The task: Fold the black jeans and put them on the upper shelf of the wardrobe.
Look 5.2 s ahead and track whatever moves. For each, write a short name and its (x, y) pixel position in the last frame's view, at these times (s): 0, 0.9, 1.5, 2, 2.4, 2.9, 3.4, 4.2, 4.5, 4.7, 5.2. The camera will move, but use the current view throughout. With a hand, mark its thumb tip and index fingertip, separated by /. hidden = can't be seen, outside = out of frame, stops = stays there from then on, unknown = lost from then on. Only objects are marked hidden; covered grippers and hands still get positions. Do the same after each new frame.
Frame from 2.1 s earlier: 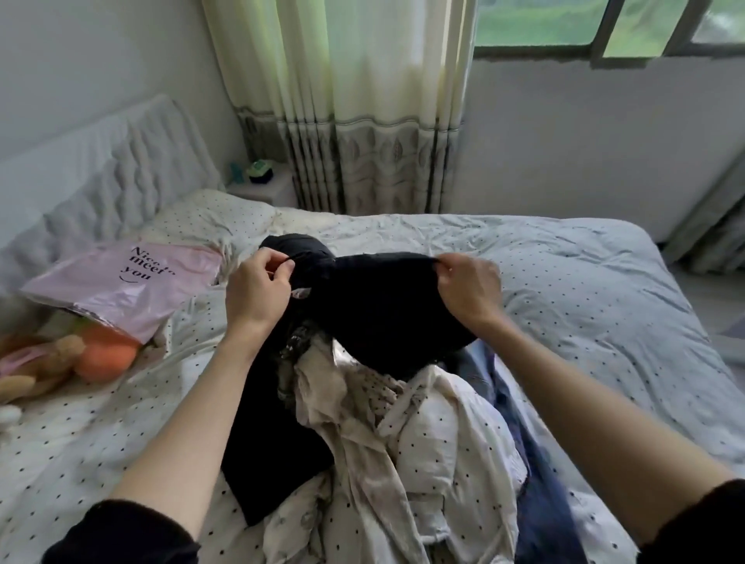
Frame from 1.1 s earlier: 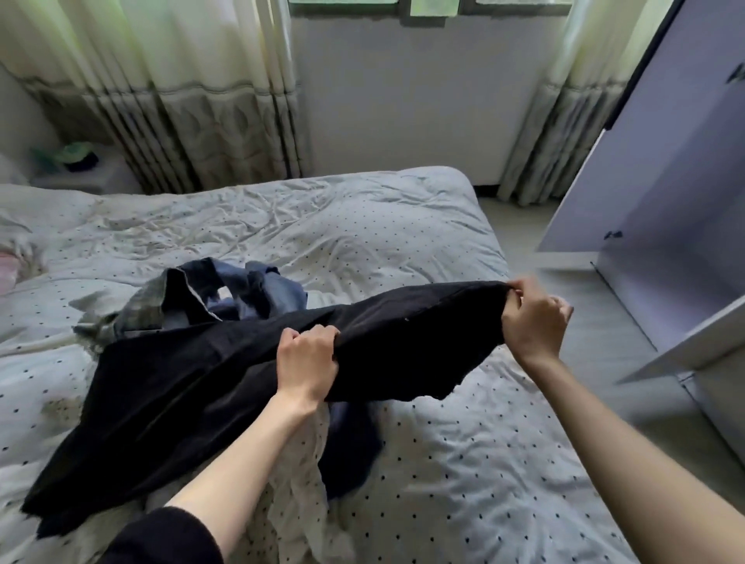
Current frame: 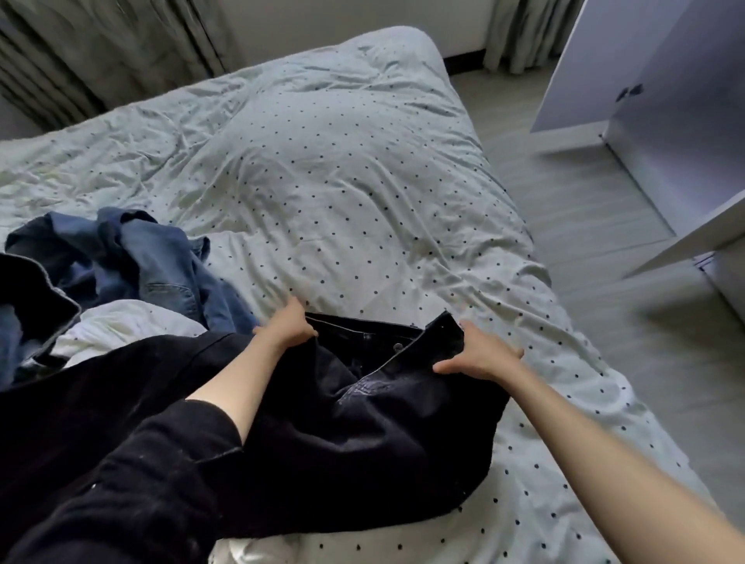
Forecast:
black jeans: (274, 436) (308, 414) (232, 432) (141, 478) (88, 500) outside (129, 359) (235, 423) (244, 431) (244, 431) (266, 400)
left hand: (312, 334)/(298, 304) (364, 325)/(355, 292) (181, 470)/(151, 416) outside outside outside outside outside outside/(16, 447) (99, 395)/(117, 349) (203, 347)/(203, 308)
right hand: (436, 364)/(459, 326) (421, 397)/(432, 358) (245, 390)/(231, 346) (59, 446)/(82, 409) (5, 330)/outside outside/(12, 292) (45, 349)/(58, 314) (49, 485)/(64, 462) (142, 413)/(151, 387) (235, 337)/(247, 300) (277, 389)/(275, 366)

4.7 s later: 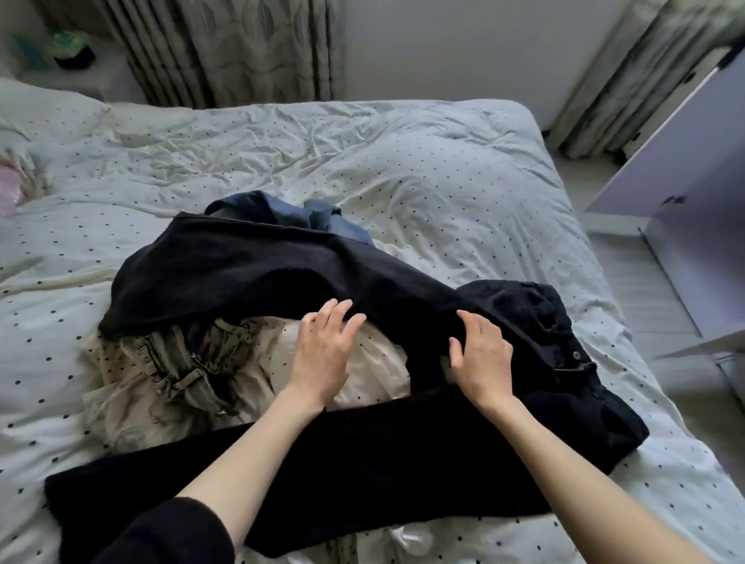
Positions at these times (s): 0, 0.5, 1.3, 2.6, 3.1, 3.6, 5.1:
black jeans: (413, 407) (423, 396) (413, 367) (368, 302) (350, 332) (376, 345) (430, 384)
left hand: (331, 360)/(354, 324) (398, 338)/(403, 306) (324, 293)/(318, 288) (134, 316)/(144, 322) (48, 364)/(49, 376) (227, 364)/(214, 335) outside/(394, 507)
right hand: (452, 337)/(463, 309) (454, 389)/(458, 368) (397, 330)/(394, 311) (280, 329)/(281, 291) (228, 361)/(239, 316) (312, 409)/(307, 376) (640, 470)/(610, 451)

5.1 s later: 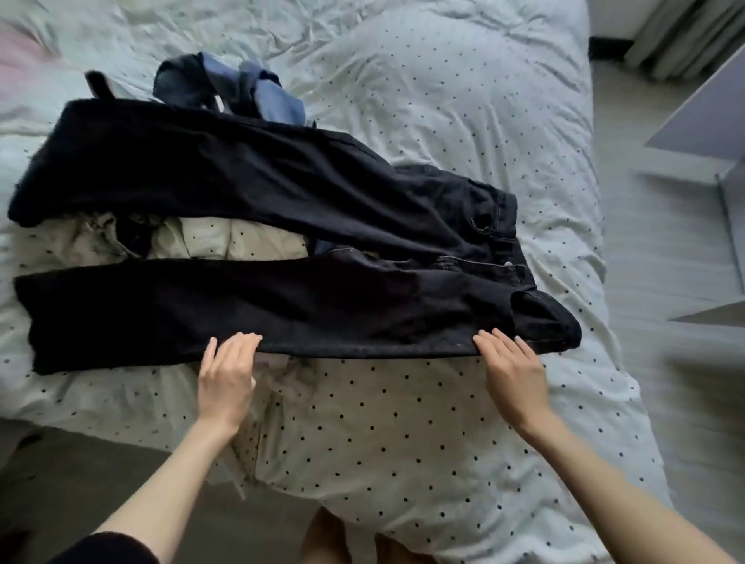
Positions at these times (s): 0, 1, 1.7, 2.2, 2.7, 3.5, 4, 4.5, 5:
black jeans: (326, 256) (303, 189) (263, 198) (195, 164) (192, 158) (193, 170) (168, 168) (131, 146) (229, 162)
left hand: (227, 379)/(249, 340) (245, 196)/(256, 157) (167, 336)/(174, 296) (14, 131)/(41, 130) (22, 94)/(46, 88) (23, 198)/(25, 206) (7, 198)/(1, 201) outside (128, 179)/(130, 151)
right hand: (500, 359)/(482, 341) (371, 215)/(383, 192) (245, 280)/(231, 240) (155, 193)/(154, 148) (137, 157)/(132, 116) (62, 195)/(79, 175) (71, 200)/(75, 170) (57, 147)/(65, 151) (159, 156)/(166, 134)

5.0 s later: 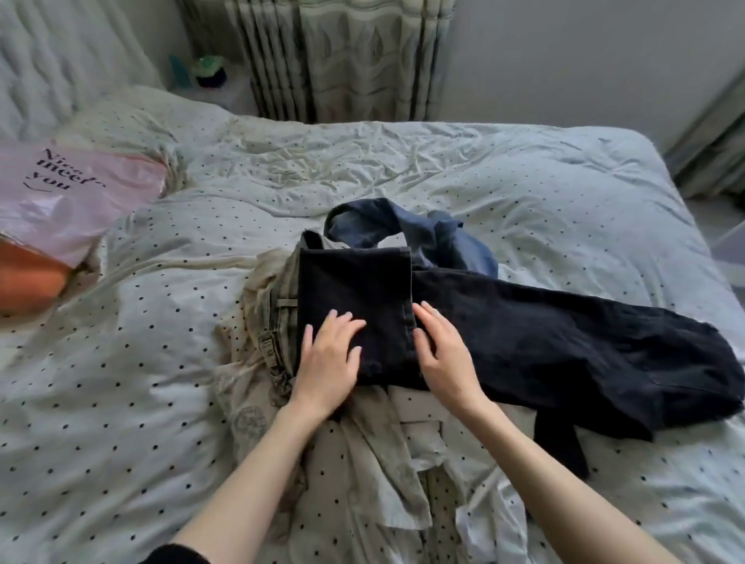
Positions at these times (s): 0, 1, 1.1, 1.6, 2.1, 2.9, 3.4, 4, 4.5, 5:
black jeans: (501, 337) (598, 348) (599, 351) (619, 350) (660, 364) (666, 375) (719, 371) (664, 375) (636, 370) (639, 367)
left hand: (359, 344)/(359, 312) (508, 358)/(514, 339) (462, 338)/(451, 306) (500, 322)/(465, 310) (563, 371)/(538, 349) (609, 381)/(598, 373) outside/(703, 336) (658, 363)/(653, 338) (640, 360)/(632, 336) (590, 364)/(642, 347)
right hand: (417, 327)/(415, 300) (553, 333)/(550, 307) (515, 353)/(511, 318) (555, 366)/(545, 333) (638, 385)/(630, 356) (662, 404)/(648, 372) outside/(698, 369) (690, 403)/(688, 379) (653, 406)/(657, 382) (674, 390)/(656, 380)

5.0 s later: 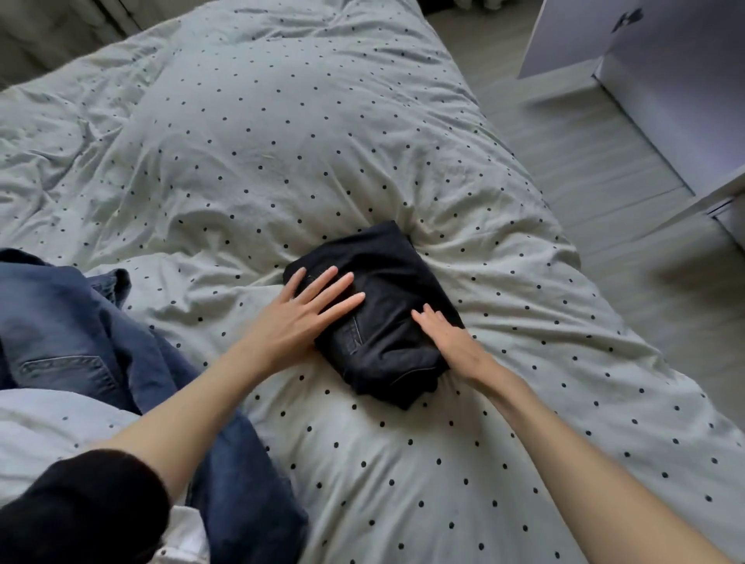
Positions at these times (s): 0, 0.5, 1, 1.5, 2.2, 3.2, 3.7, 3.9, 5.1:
black jeans: (375, 312) (383, 344) (567, 545) hidden hidden outside outside hidden hidden
left hand: (320, 337)/(360, 290) (338, 387)/(366, 360) (458, 544)/(476, 503) unknown
right hand: (416, 324)/(411, 309) (407, 473)/(404, 375) outside/(587, 559) unknown

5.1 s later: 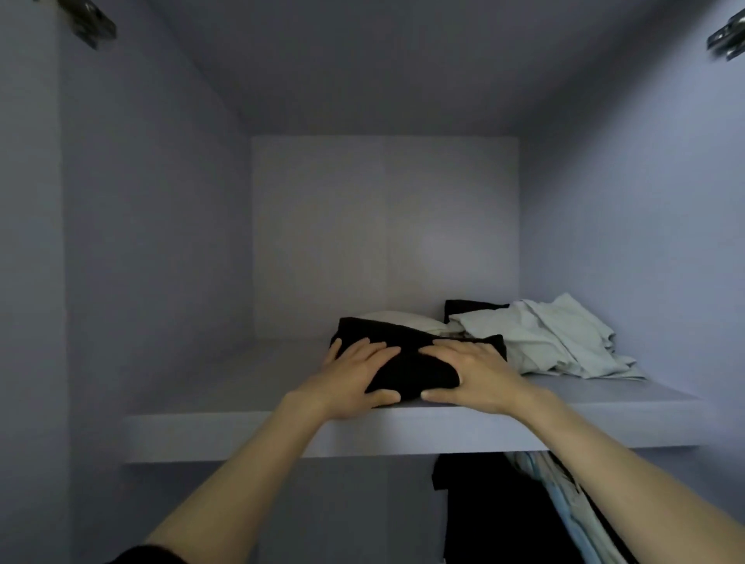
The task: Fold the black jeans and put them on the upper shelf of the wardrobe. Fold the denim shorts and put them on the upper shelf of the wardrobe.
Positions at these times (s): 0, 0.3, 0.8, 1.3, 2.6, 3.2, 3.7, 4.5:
left hand: (397, 388)/(398, 342) (408, 380)/(403, 342) (395, 380)/(390, 347) outside/(497, 522) unknown
right hand: (419, 389)/(415, 344) (427, 363)/(419, 342) (434, 369)/(429, 338) outside/(544, 514) unknown

